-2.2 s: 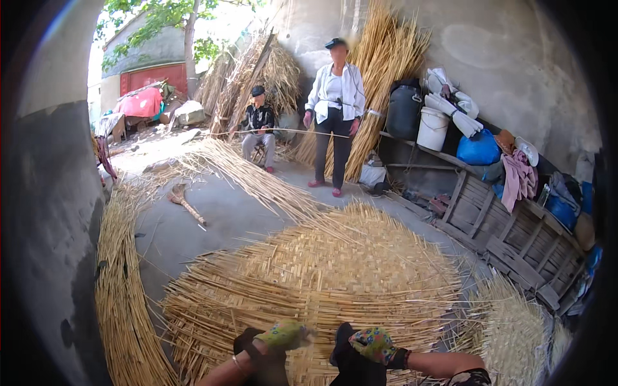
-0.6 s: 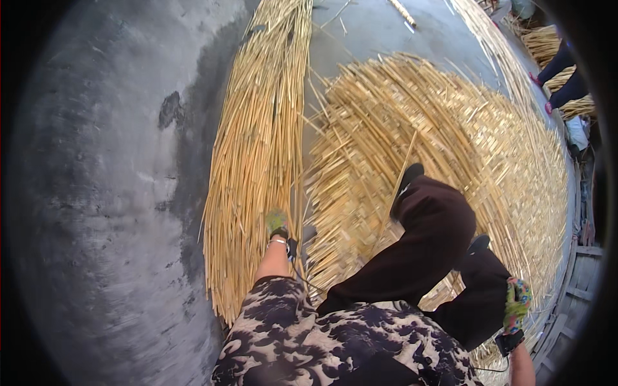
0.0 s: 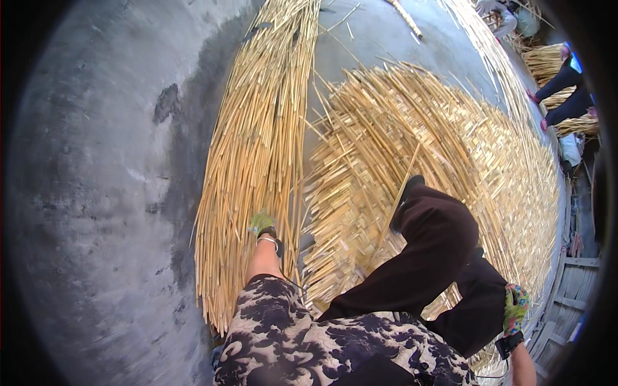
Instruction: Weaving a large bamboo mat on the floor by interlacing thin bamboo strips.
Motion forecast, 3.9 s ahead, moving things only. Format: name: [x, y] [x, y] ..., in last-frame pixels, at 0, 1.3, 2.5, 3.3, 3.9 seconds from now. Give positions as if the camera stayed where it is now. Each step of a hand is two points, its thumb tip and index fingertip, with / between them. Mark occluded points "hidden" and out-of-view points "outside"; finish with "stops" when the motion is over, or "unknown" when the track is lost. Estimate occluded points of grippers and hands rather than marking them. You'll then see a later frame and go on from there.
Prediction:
long thin bamboo strip: hidden hidden [487, 312] [537, 249] [525, 193]
left hand: [272, 220]/[266, 215] [254, 206]/[248, 200] [442, 320]/[463, 310] [526, 228]/[529, 226] [527, 182]/[523, 180]
right hand: [509, 292]/[509, 289] [511, 295]/[510, 292] [526, 299]/[520, 280] [542, 282]/[542, 277] [528, 209]/[527, 207]

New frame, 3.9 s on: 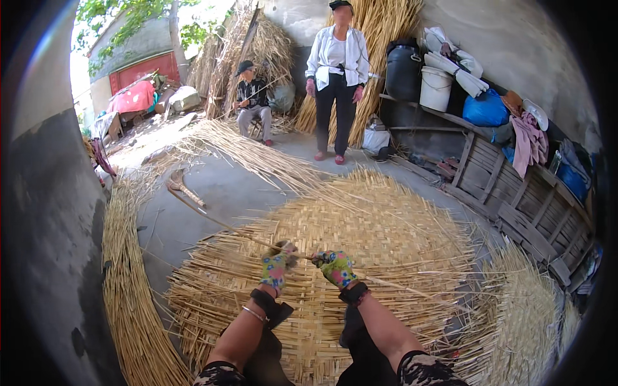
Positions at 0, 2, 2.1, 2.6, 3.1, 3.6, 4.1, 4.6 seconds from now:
long thin bamboo strip: [297, 255] [292, 246] [292, 246] [298, 247] [288, 238] [301, 246] [304, 247] [306, 246]
left hand: [287, 249]/[289, 249] [310, 254]/[309, 250] [307, 252]/[307, 249] [313, 255]/[312, 252] [271, 230]/[270, 226] [305, 247]/[306, 245] stops
right hand: [312, 259]/[313, 258] [319, 260]/[319, 259] [319, 259]/[320, 257] [326, 258]/[326, 256] [343, 251]/[343, 252] [324, 256]/[322, 257] stops

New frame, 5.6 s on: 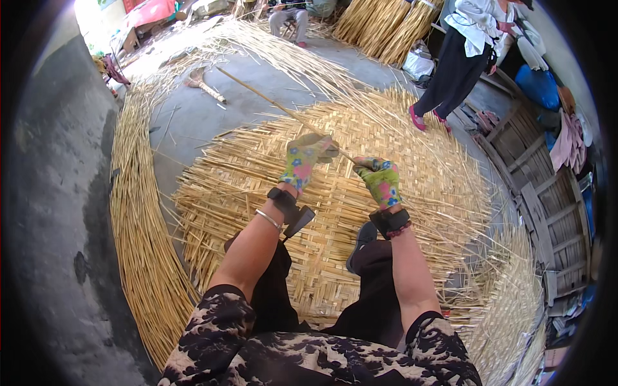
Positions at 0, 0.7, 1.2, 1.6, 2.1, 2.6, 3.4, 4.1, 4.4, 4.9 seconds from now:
long thin bamboo strip: [338, 151] [332, 147] [324, 148] [333, 152] [319, 143] [331, 138] [326, 138] [332, 138] stops
left hand: [328, 140]/[330, 138] [314, 132]/[314, 128] [301, 127]/[301, 125] [325, 142]/[324, 137] [296, 123]/[297, 120] [339, 143]/[340, 141] [342, 152]/[342, 145] [342, 152]/[341, 142] [341, 147]/[340, 142] [342, 153]/[341, 148]
right hand: [357, 168]/[358, 162] [362, 172]/[362, 169] [372, 179]/[366, 177] [366, 173]/[365, 172] [371, 177]/[367, 179] [365, 166]/[365, 158] [361, 163]/[360, 165] [358, 167]/[357, 165] [359, 167]/[360, 164] [360, 164]/[357, 158]

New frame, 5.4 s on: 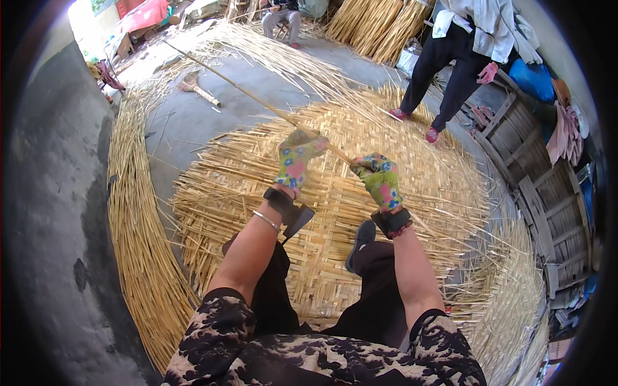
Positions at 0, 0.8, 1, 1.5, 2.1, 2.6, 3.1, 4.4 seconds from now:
left hand: [321, 142]/[321, 138] [330, 148]/[329, 147] [335, 150]/[333, 149] [340, 151]/[335, 144] [337, 151]/[335, 144] [338, 152]/[336, 147] [324, 143]/[322, 133] [335, 153]/[335, 155]
right hand: [353, 167]/[355, 161] [343, 172]/[343, 154] [346, 165]/[345, 156] [350, 164]/[345, 163] [348, 165]/[349, 159] [348, 164]/[344, 163] [347, 168]/[347, 165] [344, 162]/[340, 163]

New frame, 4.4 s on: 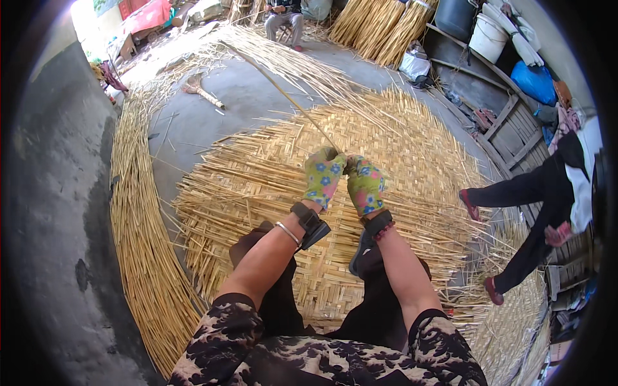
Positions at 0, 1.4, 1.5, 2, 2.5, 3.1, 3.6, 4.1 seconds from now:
left hand: [343, 155]/[343, 157] [316, 143]/[319, 142] [311, 142]/[315, 142] [314, 142]/[321, 145] [342, 155]/[346, 159] [346, 156]/[343, 150] [343, 155]/[343, 150] [344, 160]/[344, 160]
right hand: [352, 165]/[347, 165] [352, 178]/[347, 165] [349, 177]/[344, 164] [348, 172]/[350, 167] [352, 164]/[347, 165] [354, 170]/[350, 166] [356, 169]/[347, 167] [350, 166]/[344, 167]

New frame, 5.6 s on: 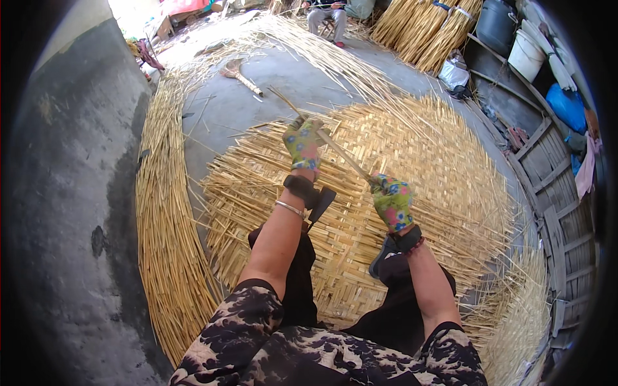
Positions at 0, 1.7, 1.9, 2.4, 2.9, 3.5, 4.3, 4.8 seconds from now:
long thin bamboo strip: [357, 169] [378, 166] [376, 167] [381, 157] [373, 151] [375, 152] [369, 151] [373, 147]
left hand: [314, 119]/[314, 117] [359, 161]/[362, 155] [377, 167]/[381, 158] [385, 158]/[381, 155] [386, 159]/[383, 152] [372, 157]/[376, 146] [362, 152]/[370, 152] [368, 157]/[374, 150]
right hand: [377, 181]/[374, 178] [386, 178]/[377, 179] [387, 180]/[377, 182] [388, 171]/[387, 170] [387, 176]/[386, 170] [385, 173]/[384, 177] [386, 185]/[384, 181] [391, 181]/[387, 181]

